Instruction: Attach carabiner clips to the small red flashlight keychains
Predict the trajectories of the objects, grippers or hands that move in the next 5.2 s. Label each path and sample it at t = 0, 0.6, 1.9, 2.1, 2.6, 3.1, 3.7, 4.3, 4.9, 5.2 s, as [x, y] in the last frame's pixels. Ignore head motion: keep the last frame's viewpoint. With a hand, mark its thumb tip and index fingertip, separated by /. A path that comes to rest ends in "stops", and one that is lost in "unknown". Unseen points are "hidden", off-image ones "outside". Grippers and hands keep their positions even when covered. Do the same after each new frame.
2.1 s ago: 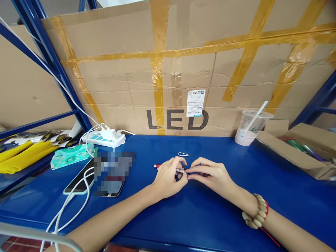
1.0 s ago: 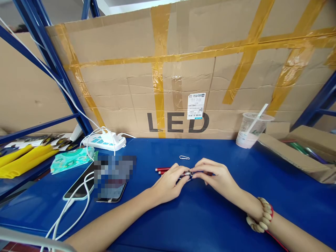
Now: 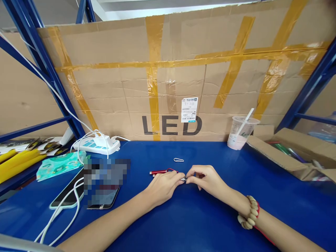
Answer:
silver flashlight keychain with dark carabiner: [183, 179] [183, 180] [181, 172] [181, 172] [183, 177] [183, 180] [182, 180] [182, 174] [185, 164] [183, 165]
left hand: [181, 180]/[183, 180] [182, 183]/[185, 179] [179, 173]/[182, 172] [179, 174]/[183, 173] [181, 177]/[183, 177] [182, 181]/[180, 183] [183, 182]/[184, 179] [183, 178]/[182, 167] [174, 169]/[172, 158] [167, 171]/[167, 159]
right hand: [185, 179]/[187, 181] [185, 178]/[191, 190] [188, 174]/[186, 169] [190, 174]/[185, 173] [190, 174]/[187, 174] [186, 179]/[187, 179] [184, 180]/[186, 183] [185, 170]/[180, 169] [190, 165]/[188, 162] [189, 167]/[187, 165]

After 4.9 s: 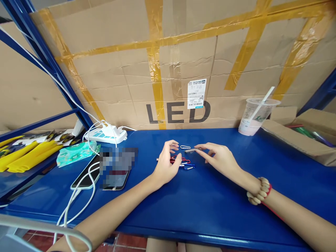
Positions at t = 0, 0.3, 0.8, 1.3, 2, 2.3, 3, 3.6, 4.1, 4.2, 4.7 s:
left hand: [180, 155]/[178, 145] [173, 157]/[172, 146] [168, 161]/[180, 152] [175, 158]/[171, 162] [179, 153]/[168, 159] [178, 157]/[168, 160] [177, 159]/[167, 158] [177, 159]/[167, 159] [178, 158]/[166, 158] [178, 159]/[166, 158] [174, 162]/[168, 159]
right hand: [197, 151]/[194, 149] [196, 154]/[194, 152] [195, 156]/[191, 154] [196, 156]/[191, 153] [196, 155]/[191, 153] [196, 157]/[191, 155] [196, 151]/[192, 149] [198, 149]/[193, 151] [196, 150]/[194, 153] [197, 150]/[195, 154] [198, 151]/[212, 167]

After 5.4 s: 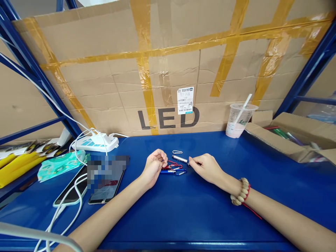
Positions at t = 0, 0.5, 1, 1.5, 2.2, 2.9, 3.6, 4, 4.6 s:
left hand: [160, 168]/[163, 159] [164, 161]/[157, 164] [167, 158]/[158, 164] [166, 161]/[158, 164] [168, 161]/[159, 164] [167, 161]/[159, 164] [165, 160]/[157, 162] [162, 160]/[155, 160] [160, 159]/[157, 158]
right hand: [189, 158]/[203, 167] [188, 159]/[201, 168] [188, 161]/[200, 169] [189, 159]/[199, 165] [189, 160]/[188, 160] [190, 161]/[188, 161] [189, 161]/[189, 161] [188, 160]/[188, 158] [189, 158]/[187, 153]

